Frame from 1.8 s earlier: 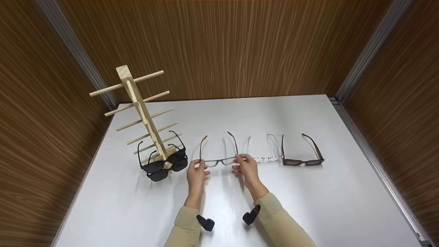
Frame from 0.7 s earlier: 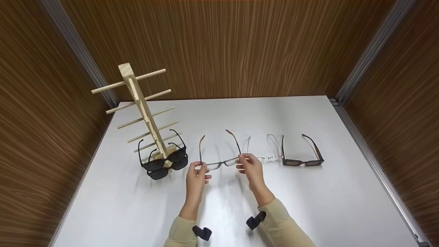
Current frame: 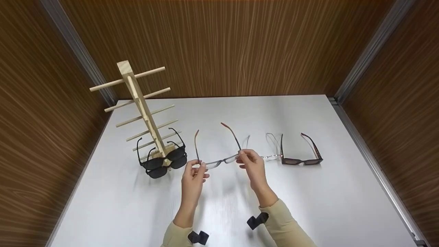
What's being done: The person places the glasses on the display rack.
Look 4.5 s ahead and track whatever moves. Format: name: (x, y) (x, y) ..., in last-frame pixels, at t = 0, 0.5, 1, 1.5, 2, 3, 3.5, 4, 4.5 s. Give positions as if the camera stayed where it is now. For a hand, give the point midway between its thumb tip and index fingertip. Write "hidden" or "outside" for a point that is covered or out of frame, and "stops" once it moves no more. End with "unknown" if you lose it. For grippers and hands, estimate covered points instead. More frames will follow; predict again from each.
gray-framed glasses with orange temple tips: (222, 161) (218, 159) (210, 158) (201, 157) (192, 158) (174, 156) (165, 153) (161, 149) (159, 148)
left hand: (207, 161) (202, 161) (194, 161) (184, 163) (175, 164) (155, 160) (147, 155) (143, 153) (141, 151)
right hand: (243, 150) (239, 147) (231, 144) (221, 142) (211, 142) (196, 141) (188, 137) (185, 137) (183, 136)

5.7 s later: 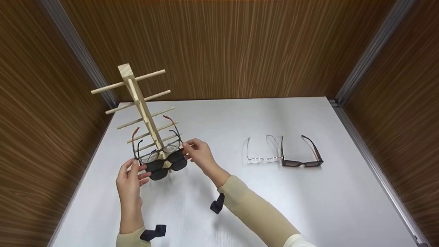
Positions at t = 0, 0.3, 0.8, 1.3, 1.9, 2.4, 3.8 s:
left hand: (139, 158) (138, 163) (148, 168) (160, 174) (173, 176) (183, 175) (213, 171)
right hand: (187, 144) (189, 147) (195, 152) (199, 158) (209, 163) (217, 165) (245, 167)

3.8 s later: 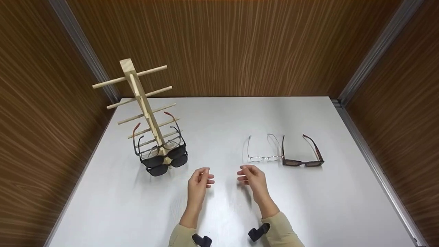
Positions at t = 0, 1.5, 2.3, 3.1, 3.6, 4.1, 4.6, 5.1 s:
left hand: (213, 168) (240, 166) (248, 160) (251, 155) (252, 154) (253, 155) (251, 154) (249, 154)
right hand: (245, 165) (276, 166) (284, 160) (284, 158) (284, 157) (284, 155) (282, 154) (280, 155)

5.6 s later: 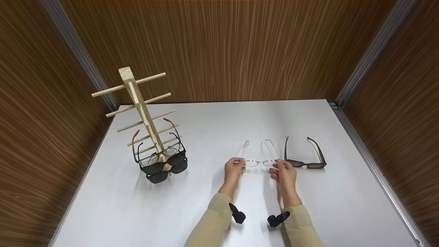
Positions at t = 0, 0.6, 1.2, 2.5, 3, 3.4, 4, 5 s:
thin silver wire-framed glasses: (261, 162) (257, 162) (252, 162) (242, 166) (236, 167) (229, 167) (219, 165) (199, 160)
left hand: (247, 158) (243, 157) (238, 156) (228, 161) (222, 164) (214, 164) (202, 164) (180, 162)
right hand: (280, 159) (278, 158) (273, 158) (266, 159) (260, 159) (253, 157) (243, 154) (223, 147)

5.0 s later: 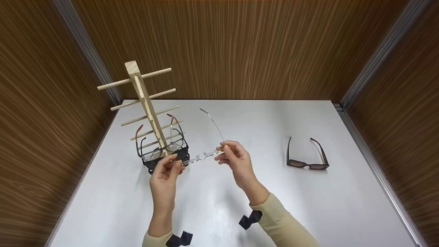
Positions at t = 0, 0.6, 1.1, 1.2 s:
thin silver wire-framed glasses: (202, 157) (186, 155) (174, 153) (171, 152)
left hand: (182, 158) (166, 156) (154, 156) (152, 155)
right hand: (226, 145) (211, 141) (201, 138) (199, 137)

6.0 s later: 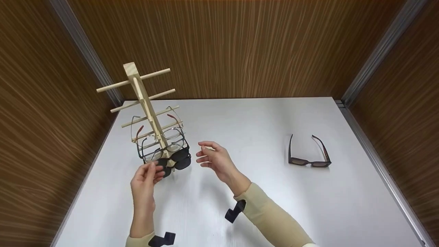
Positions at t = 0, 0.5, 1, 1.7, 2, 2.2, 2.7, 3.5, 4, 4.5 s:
left hand: (159, 161) (178, 167) (190, 170) (201, 174) (207, 176) (210, 175) (222, 173) (249, 170) (266, 168) (279, 168)
right hand: (204, 145) (210, 155) (216, 162) (230, 167) (238, 168) (244, 168) (259, 167) (288, 170) (306, 174) (325, 173)

